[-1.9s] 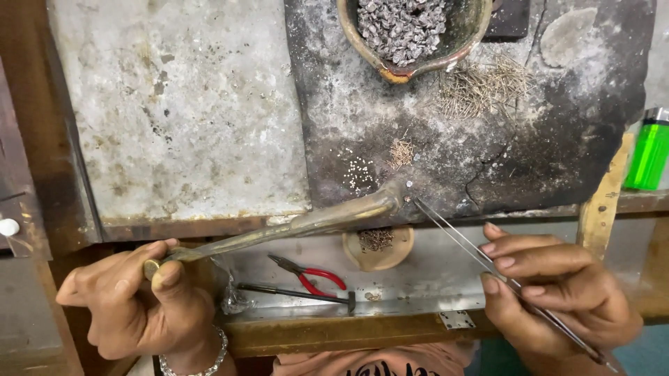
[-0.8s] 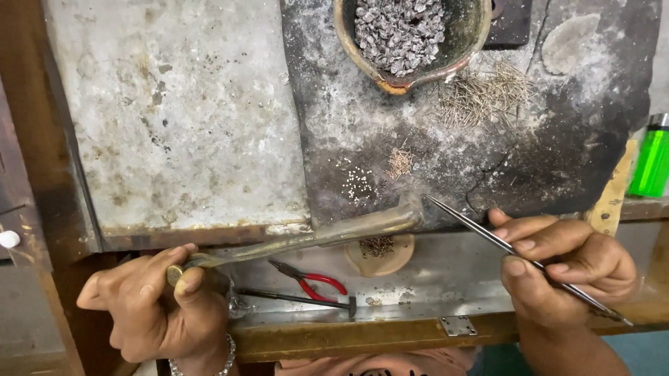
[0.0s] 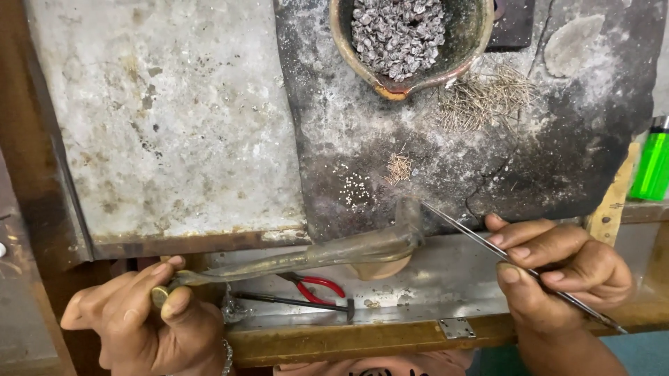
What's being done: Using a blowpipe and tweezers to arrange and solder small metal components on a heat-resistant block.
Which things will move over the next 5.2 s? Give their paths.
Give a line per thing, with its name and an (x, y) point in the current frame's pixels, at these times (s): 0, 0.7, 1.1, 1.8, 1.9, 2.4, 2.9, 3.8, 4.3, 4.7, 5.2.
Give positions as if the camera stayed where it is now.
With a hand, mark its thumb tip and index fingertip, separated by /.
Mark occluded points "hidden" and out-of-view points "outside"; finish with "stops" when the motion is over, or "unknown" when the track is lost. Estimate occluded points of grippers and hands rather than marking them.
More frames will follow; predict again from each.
brass blowpipe torch: (297, 261) (291, 255) (298, 259) (285, 257) (287, 256) (292, 253) (298, 255) (281, 249) (282, 250) (292, 253) (284, 252)
left hand: (175, 293)/(171, 269) (169, 294)/(162, 266) (176, 287)/(175, 266) (159, 291)/(155, 265) (159, 290)/(158, 265) (175, 284)/(167, 262) (182, 279)/(180, 264) (161, 284)/(155, 269) (164, 284)/(158, 263) (171, 279)/(170, 262) (159, 285)/(160, 260)
right hand: (511, 274)/(545, 283) (505, 276)/(545, 287) (507, 276)/(546, 286) (508, 274)/(549, 287) (509, 274)/(549, 284) (507, 273)/(545, 284) (506, 275)/(546, 284) (507, 272)/(546, 282) (518, 269)/(553, 276) (517, 279)/(566, 281) (501, 277)/(539, 278)

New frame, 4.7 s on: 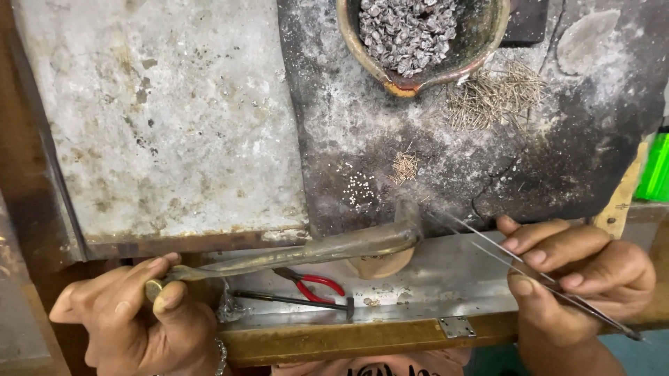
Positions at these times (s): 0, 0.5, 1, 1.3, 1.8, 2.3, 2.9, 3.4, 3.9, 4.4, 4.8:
brass blowpipe torch: (293, 255) (285, 254) (279, 252) (276, 254) (287, 258) (286, 255) (282, 255) (282, 259) (278, 260) (277, 260) (292, 261)
long steel tweezers: (535, 275) (522, 271) (523, 293) (532, 298) (545, 269) (549, 264) (555, 251) (556, 239) (572, 180) (571, 212) (554, 263)
left hand: (168, 283)/(167, 264) (155, 289)/(156, 262) (151, 292)/(150, 269) (153, 296)/(150, 267) (160, 294)/(153, 269) (162, 290)/(156, 269) (150, 294)/(150, 269) (151, 301)/(149, 273) (145, 298)/(149, 274) (143, 302)/(141, 278) (161, 301)/(160, 281)
right hand: (521, 281)/(572, 285) (505, 279)/(545, 281) (514, 327)/(538, 320) (546, 336)/(529, 314) (528, 270)/(568, 266) (536, 264)/(576, 266) (555, 250)/(588, 246) (564, 237)/(591, 235) (555, 166)/(612, 165) (553, 218)/(602, 207) (529, 270)/(571, 274)

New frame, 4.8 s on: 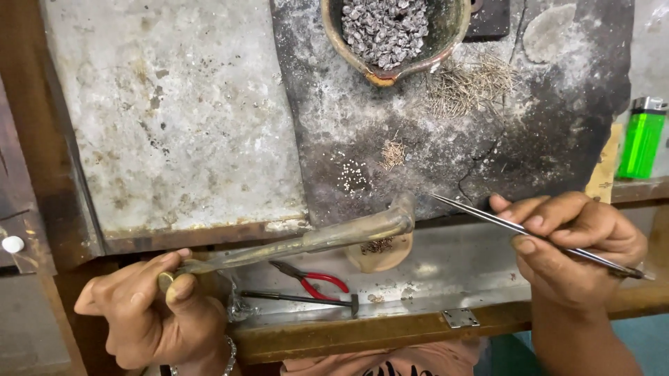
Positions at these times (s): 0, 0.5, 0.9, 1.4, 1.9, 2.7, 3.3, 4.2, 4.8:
brass blowpipe torch: (295, 245) (307, 245) (311, 245) (302, 245) (308, 244) stops
long steel tweezers: (539, 236) (532, 239) (532, 242) (525, 240) (527, 244) stops
left hand: (177, 279)/(175, 266) (196, 271)/(194, 263) (200, 272)/(196, 258) (191, 277)/(185, 261) (198, 269)/(196, 256) stops
right hand: (518, 246)/(555, 245) (516, 248)/(550, 250) (517, 250)/(548, 248) (511, 250)/(543, 249) stops

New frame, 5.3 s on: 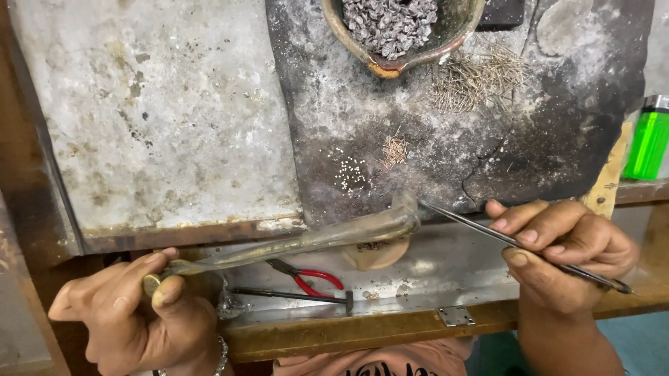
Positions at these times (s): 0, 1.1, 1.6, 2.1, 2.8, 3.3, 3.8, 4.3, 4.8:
brass blowpipe torch: (291, 244) (279, 243) (275, 241) (269, 240) (266, 238) (264, 238) (263, 238) (269, 238) (269, 242)
long steel tweezers: (525, 247) (534, 258) (533, 253) (564, 248) (636, 181) (631, 155) (622, 192) (571, 258) (564, 278)
left hand: (170, 279)/(167, 260) (156, 281)/(149, 263) (157, 283)/(148, 266) (141, 281)/(147, 266) (145, 289)/(146, 267) (136, 281)/(141, 270) (133, 285)/(135, 271) (141, 285)/(143, 272) (145, 293)/(141, 272)
right hand: (513, 254)/(545, 258) (516, 264)/(558, 267) (516, 261)/(561, 265) (545, 253)/(585, 249) (615, 160)/(666, 171) (587, 128)/(651, 145) (581, 164)/(634, 192) (536, 245)/(592, 266) (529, 269)/(587, 277)

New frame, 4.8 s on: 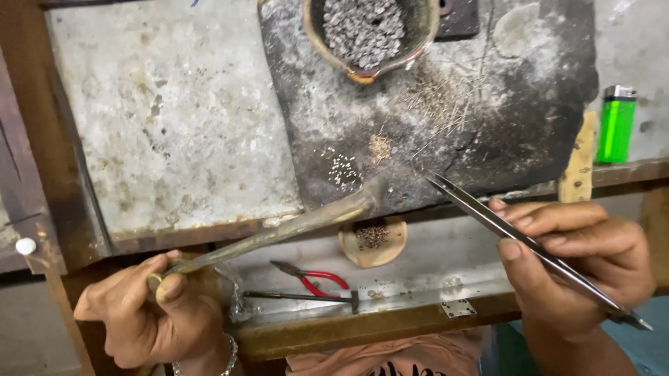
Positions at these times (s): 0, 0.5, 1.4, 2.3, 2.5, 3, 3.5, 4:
brass blowpipe torch: (274, 236) (264, 222) (262, 213) (262, 215) (272, 221) (293, 237) (276, 217) (277, 209)
long steel tweezers: (537, 250) (373, 298) (345, 320) (360, 323) (472, 280) (526, 211) (394, 307) (343, 309)
left hand: (169, 278)/(164, 266) (148, 281)/(146, 266) (138, 290)/(143, 273) (137, 295)/(142, 275) (155, 282)/(155, 264) (187, 273)/(182, 258) (159, 271)/(158, 262) (148, 277)/(150, 260)
right hand: (506, 245)/(556, 247) (358, 303)/(375, 299) (341, 327)/(357, 325) (355, 337)/(363, 331) (460, 290)/(499, 286) (509, 210)/(547, 208) (398, 323)/(396, 312) (338, 322)/(348, 316)

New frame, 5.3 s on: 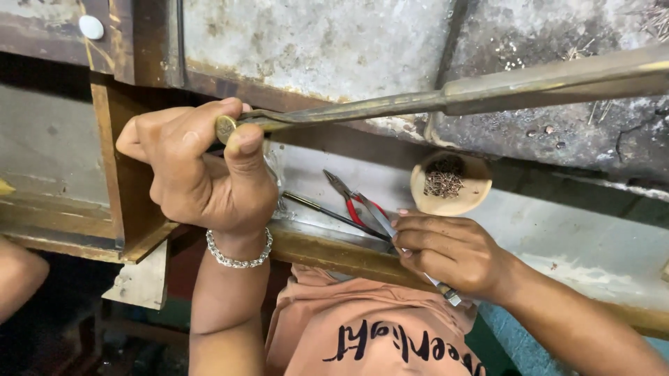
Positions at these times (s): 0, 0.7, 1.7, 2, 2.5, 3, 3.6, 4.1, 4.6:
brass blowpipe torch: (444, 100) (389, 124) (416, 150) (416, 153) (415, 156) stops
long steel tweezers: (408, 249) (524, 276) (665, 232) (664, 232) outside (667, 228) stops
left hand: (244, 130)/(243, 114) (242, 131)/(229, 120) (320, 127)/(295, 122) (323, 127)/(297, 114) (322, 126)/(297, 116) (327, 131)/(300, 114) (323, 129)/(294, 111) (320, 128)/(296, 115) (324, 131)/(298, 116)
right hand: (399, 257)/(416, 258) (497, 288)/(546, 292) (651, 228)/outside (649, 227)/outside (664, 222)/outside (651, 222)/outside stops

